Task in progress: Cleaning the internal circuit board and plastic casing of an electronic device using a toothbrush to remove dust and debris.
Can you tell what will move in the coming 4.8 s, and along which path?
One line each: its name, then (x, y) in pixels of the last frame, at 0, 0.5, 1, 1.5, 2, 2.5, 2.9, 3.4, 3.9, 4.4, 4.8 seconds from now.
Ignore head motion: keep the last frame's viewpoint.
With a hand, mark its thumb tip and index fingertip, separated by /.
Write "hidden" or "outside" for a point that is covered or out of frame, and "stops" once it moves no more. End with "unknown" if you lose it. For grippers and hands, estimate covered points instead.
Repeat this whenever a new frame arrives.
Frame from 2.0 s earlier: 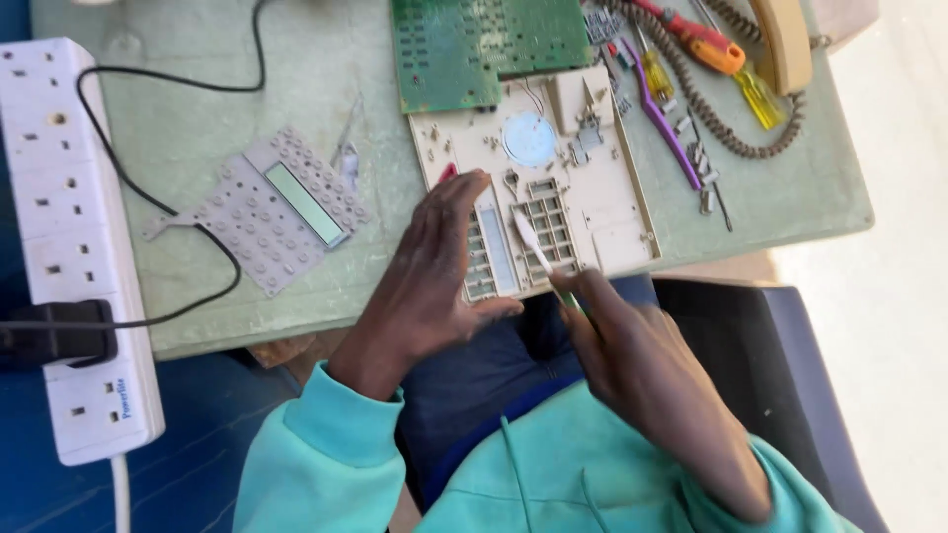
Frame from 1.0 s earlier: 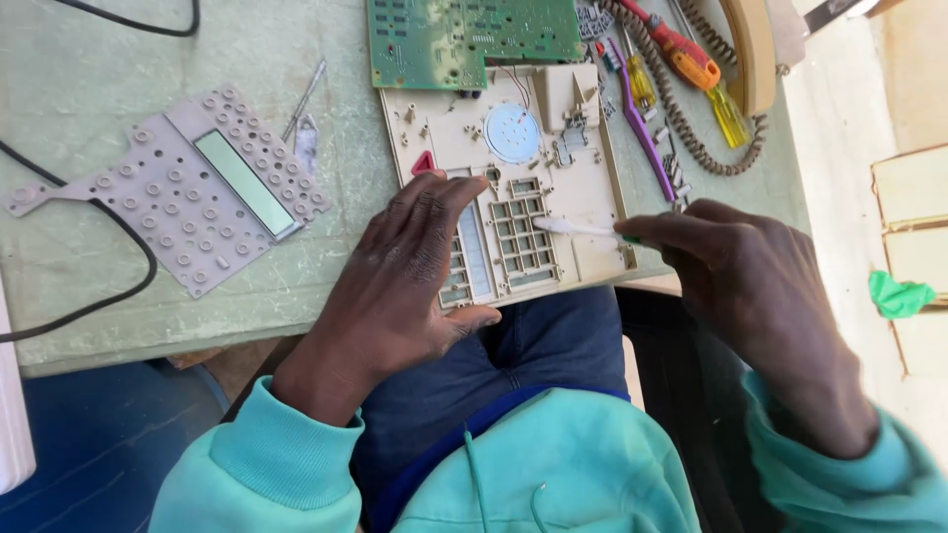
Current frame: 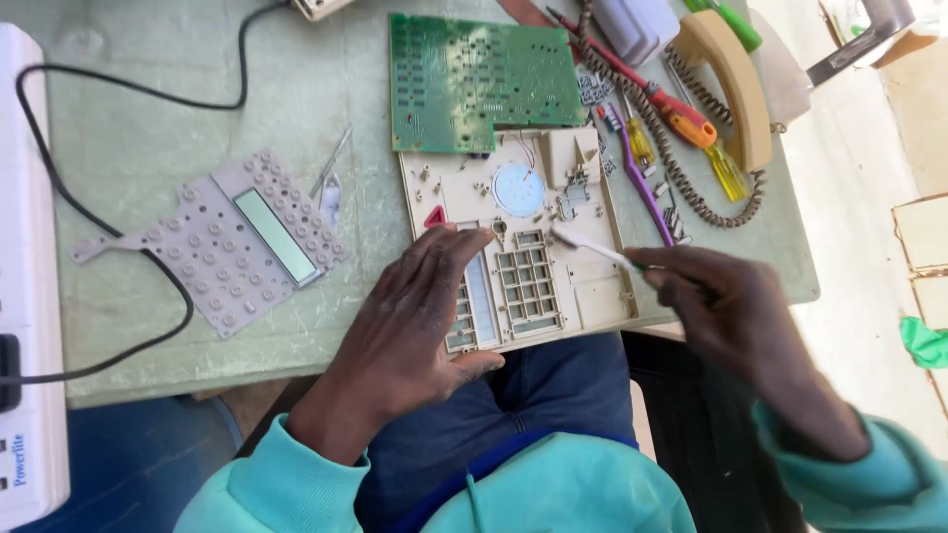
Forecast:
white and green toothbrush: (622, 259) (653, 273) (679, 273) (639, 232) (635, 224) (631, 225) (637, 231) (628, 251) (625, 260) (636, 295) (709, 322)
left hand: (495, 364)/(489, 234) (497, 362)/(489, 235) (494, 364)/(494, 245) (499, 357)/(508, 254) stops
right hand: (657, 275)/(637, 249) (677, 287)/(653, 259) (709, 298)/(678, 272) (649, 271)/(640, 229) (643, 258)/(630, 226) (636, 260)/(625, 227) (652, 260)/(638, 229) (630, 280)/(622, 248) (634, 294)/(622, 266) (635, 324)/(625, 289) (732, 355)/(700, 324)

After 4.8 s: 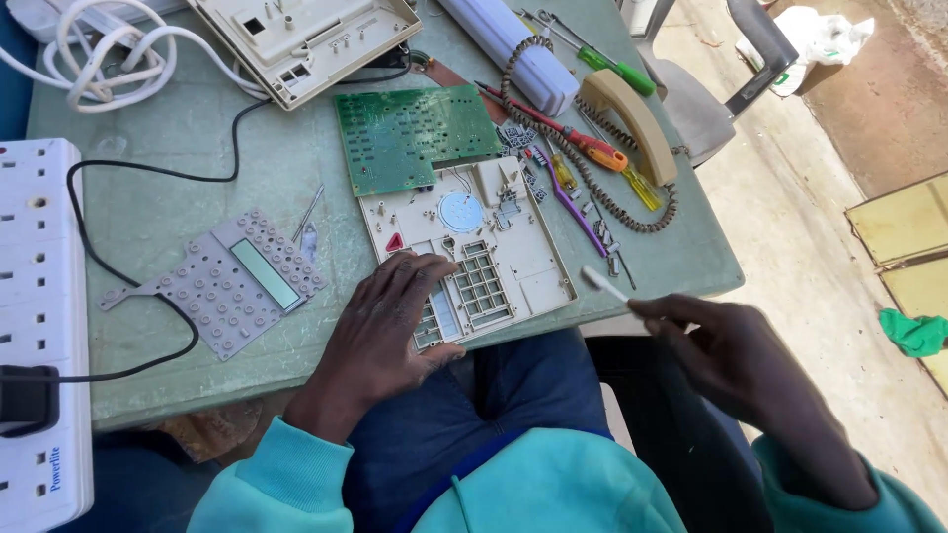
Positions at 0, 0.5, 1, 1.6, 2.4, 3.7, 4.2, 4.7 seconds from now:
white and green toothbrush: (631, 305) (593, 300) (608, 323) (617, 304) (639, 295) (606, 322) (619, 337) (628, 338)
left hand: (458, 356)/(453, 271) (551, 339)/(536, 274) (550, 310)/(549, 273) (552, 312)/(549, 278) (553, 306)/(553, 274) (566, 285)/(554, 268) (557, 299)/(553, 280) unknown
right hand: (652, 328)/(626, 309) (615, 323)/(596, 297) (630, 339)/(599, 316) (639, 316)/(618, 295) (672, 309)/(650, 292) (622, 313)/(616, 306) (635, 328)/(625, 318) (640, 316)/(625, 310)

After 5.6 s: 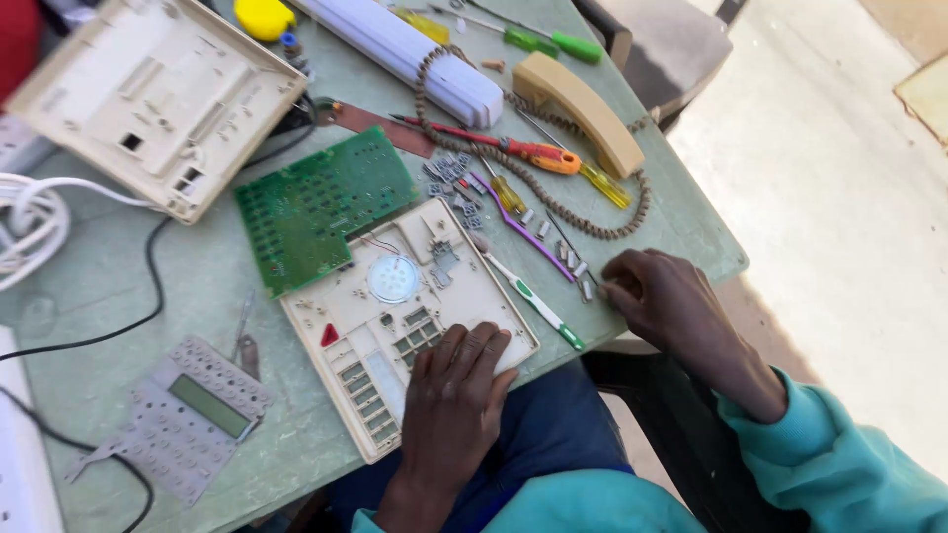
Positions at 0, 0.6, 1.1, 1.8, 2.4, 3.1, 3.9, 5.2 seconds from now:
thin metal pick tool: (575, 252) (604, 251) (644, 251) (589, 295) (594, 304) (616, 324) (590, 339) (571, 301)
right hand: (604, 283)/(602, 270) (649, 254)/(654, 253) (698, 243)/(708, 254) (587, 282)/(597, 254) (573, 297)/(591, 279) (590, 317)/(605, 301) (586, 341)/(579, 323) (545, 297)/(554, 285)

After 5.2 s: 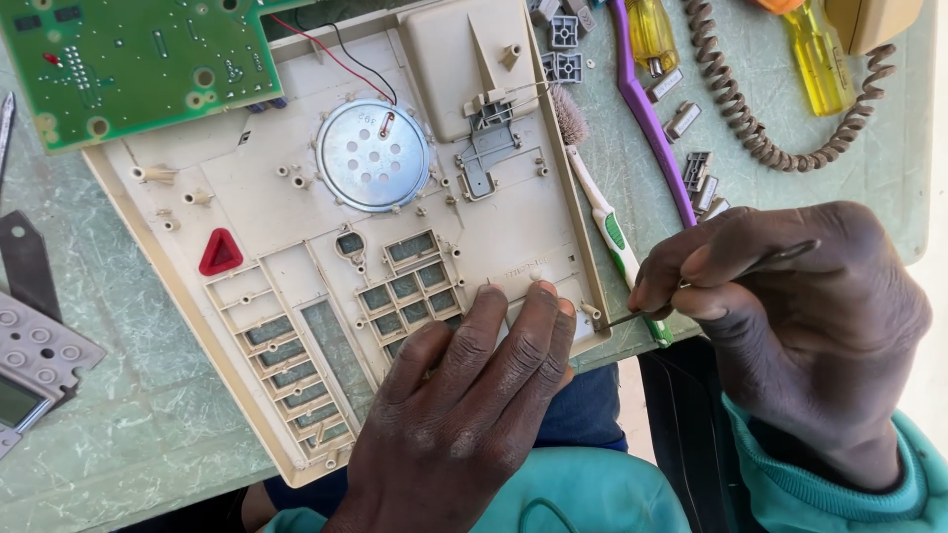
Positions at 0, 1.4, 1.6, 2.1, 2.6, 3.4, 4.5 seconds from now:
thin metal pick tool: (708, 284) (725, 266) (728, 271) (737, 298) (705, 361) (672, 345) (678, 337)
left hand: (571, 358)/(566, 305) (568, 351)/(568, 309) (566, 360)/(565, 309) (559, 349)/(566, 309) (564, 354)/(565, 307) (524, 339)/(521, 300) (510, 345)/(521, 301)
right hand: (696, 292)/(717, 265) (717, 263)/(753, 235) (711, 271)/(743, 240) (718, 301)/(728, 294) (711, 362)/(694, 359) (689, 351)/(705, 344) (702, 334)/(728, 332)

